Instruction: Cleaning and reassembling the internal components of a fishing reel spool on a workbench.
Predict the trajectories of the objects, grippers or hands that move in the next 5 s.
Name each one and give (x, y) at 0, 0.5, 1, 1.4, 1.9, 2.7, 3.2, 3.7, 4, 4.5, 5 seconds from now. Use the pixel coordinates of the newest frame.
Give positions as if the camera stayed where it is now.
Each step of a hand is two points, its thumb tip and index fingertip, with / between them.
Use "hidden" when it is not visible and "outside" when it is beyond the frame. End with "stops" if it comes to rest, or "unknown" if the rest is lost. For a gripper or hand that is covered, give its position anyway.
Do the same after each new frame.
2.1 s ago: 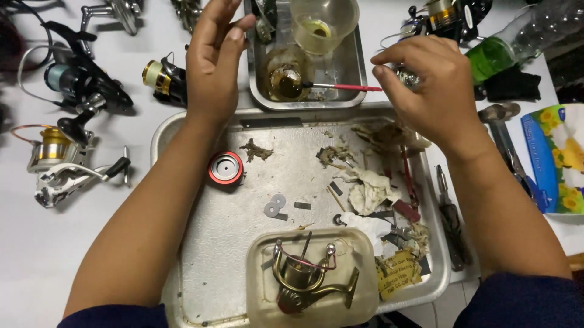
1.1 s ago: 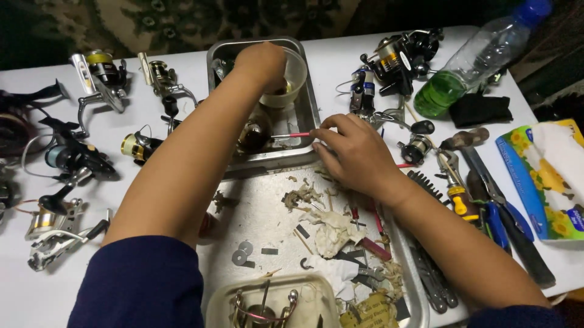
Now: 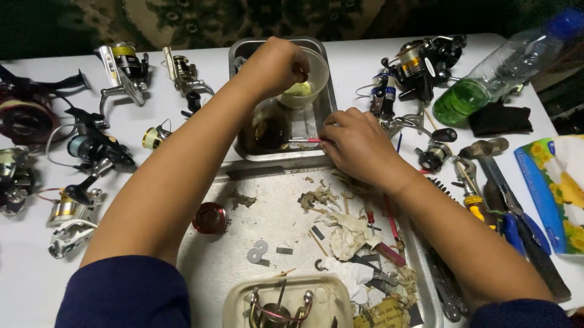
red-handled small brush: (315, 140) (322, 106) (322, 65) (322, 63) (327, 64) (307, 121) (300, 127) (301, 130) (301, 129) (299, 135) (305, 130)
small dark round reel part: (300, 76) (267, 86) (261, 111) (266, 113) (266, 111) (266, 110) (264, 117) stops
left hand: (298, 77)/(306, 76) (267, 87)/(270, 77) (260, 117)/(265, 103) (268, 116)/(271, 103) (266, 119)/(269, 103) (266, 118)/(271, 99) (267, 124)/(272, 105) (264, 125)/(274, 108) stops
right hand: (319, 147)/(321, 138) (329, 114)/(325, 106) (321, 67)/(321, 59) (318, 60)/(322, 62) (335, 66)/(339, 60) (290, 123)/(288, 116) (284, 128)/(282, 122) (283, 129)/(280, 124) (282, 130)/(280, 123) (283, 135)/(280, 129) (288, 130)/(284, 123)

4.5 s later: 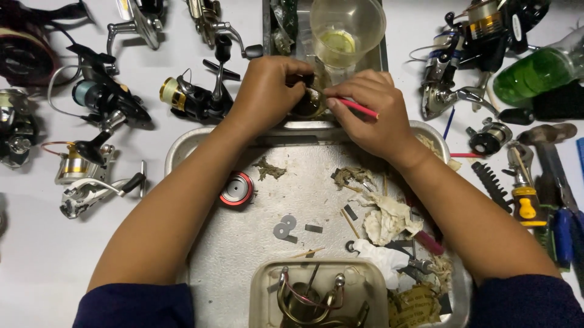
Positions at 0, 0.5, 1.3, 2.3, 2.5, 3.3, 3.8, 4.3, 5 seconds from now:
red-handled small brush: (343, 101) (350, 95) (350, 91) (350, 111) stops
small dark greasy tissue scrap: (268, 169) (268, 169) (268, 169) (268, 169) (263, 167) (299, 162) (276, 171) (303, 160) (347, 174)
right hand: (330, 100)/(326, 92) (336, 93)/(332, 85) (334, 94)/(329, 84) (343, 134)/(343, 123) (274, 168)/(270, 164) (299, 171)/(291, 162) (280, 170)/(281, 165) (310, 160)/(306, 154) (367, 180)/(363, 166)

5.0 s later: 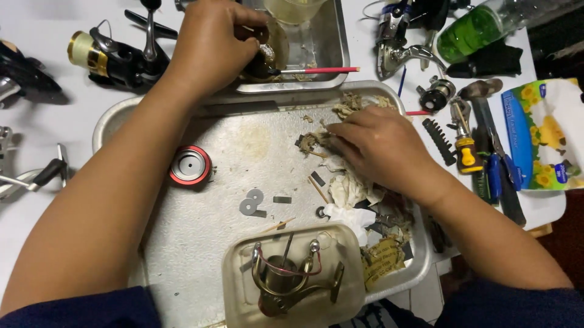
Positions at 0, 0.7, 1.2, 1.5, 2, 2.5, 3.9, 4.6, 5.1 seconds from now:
small dark greasy tissue scrap: (312, 142) (331, 144) stops
large crumpled brown-stained tissue: (358, 106) (369, 115) (393, 118) (264, 144) (250, 142) (246, 126) (280, 169) stops
left hand: (249, 41)/(271, 23) (252, 42)/(273, 23) (251, 43)/(272, 24) (250, 41)/(271, 25) (249, 42)/(271, 21) (247, 43)/(272, 23) (259, 44)/(272, 20) (261, 41)/(276, 17) (260, 35)/(271, 10)
right hand: (334, 145)/(328, 131) (399, 126)/(394, 116) (406, 103)/(407, 99) (276, 140)/(271, 134) (252, 151)/(255, 148) (239, 148)/(242, 145) (366, 36)/(361, 29) (346, 38)/(336, 30) (314, 77)/(310, 74)

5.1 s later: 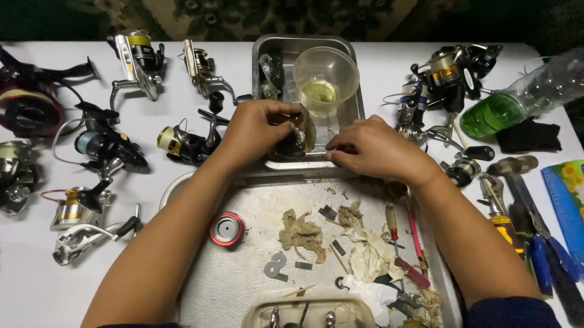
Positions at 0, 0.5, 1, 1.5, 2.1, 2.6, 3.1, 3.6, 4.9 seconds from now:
red-handled small brush: (327, 152) (339, 108) (348, 97) (333, 124) (332, 134) (331, 127) (331, 132) (329, 137) (332, 129)
right hand: (333, 158)/(331, 154) (349, 115)/(339, 105) (350, 96)/(346, 91) (321, 128)/(326, 121) (317, 131)/(318, 130) (315, 129)/(315, 125) (313, 132)/(310, 127) (312, 135)/(310, 132) (314, 128)/(313, 124)

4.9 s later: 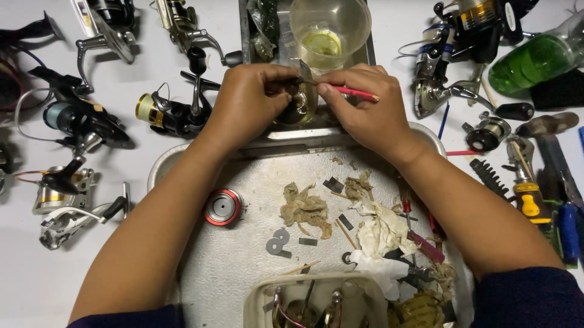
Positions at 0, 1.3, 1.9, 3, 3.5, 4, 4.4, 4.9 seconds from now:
red-handled small brush: (338, 88) (334, 100) (336, 91) (361, 70) (346, 82) (339, 87) (347, 81) (337, 89)
small dark round reel part: (291, 87) (292, 88) (292, 87) (299, 79) (288, 72) (287, 74) (288, 75) (292, 82)
left hand: (285, 96)/(297, 72) (286, 97)/(297, 73) (286, 96)/(297, 72) (292, 83)/(298, 71) (283, 76)/(291, 62) (284, 80)/(291, 61) (285, 85)/(291, 60) (289, 91)/(297, 68)
right hand: (317, 88)/(315, 84) (312, 96)/(309, 95) (315, 90)/(311, 88) (350, 60)/(339, 57) (329, 81)/(324, 72) (322, 88)/(319, 76) (329, 81)/(326, 77) (317, 92)/(314, 86)

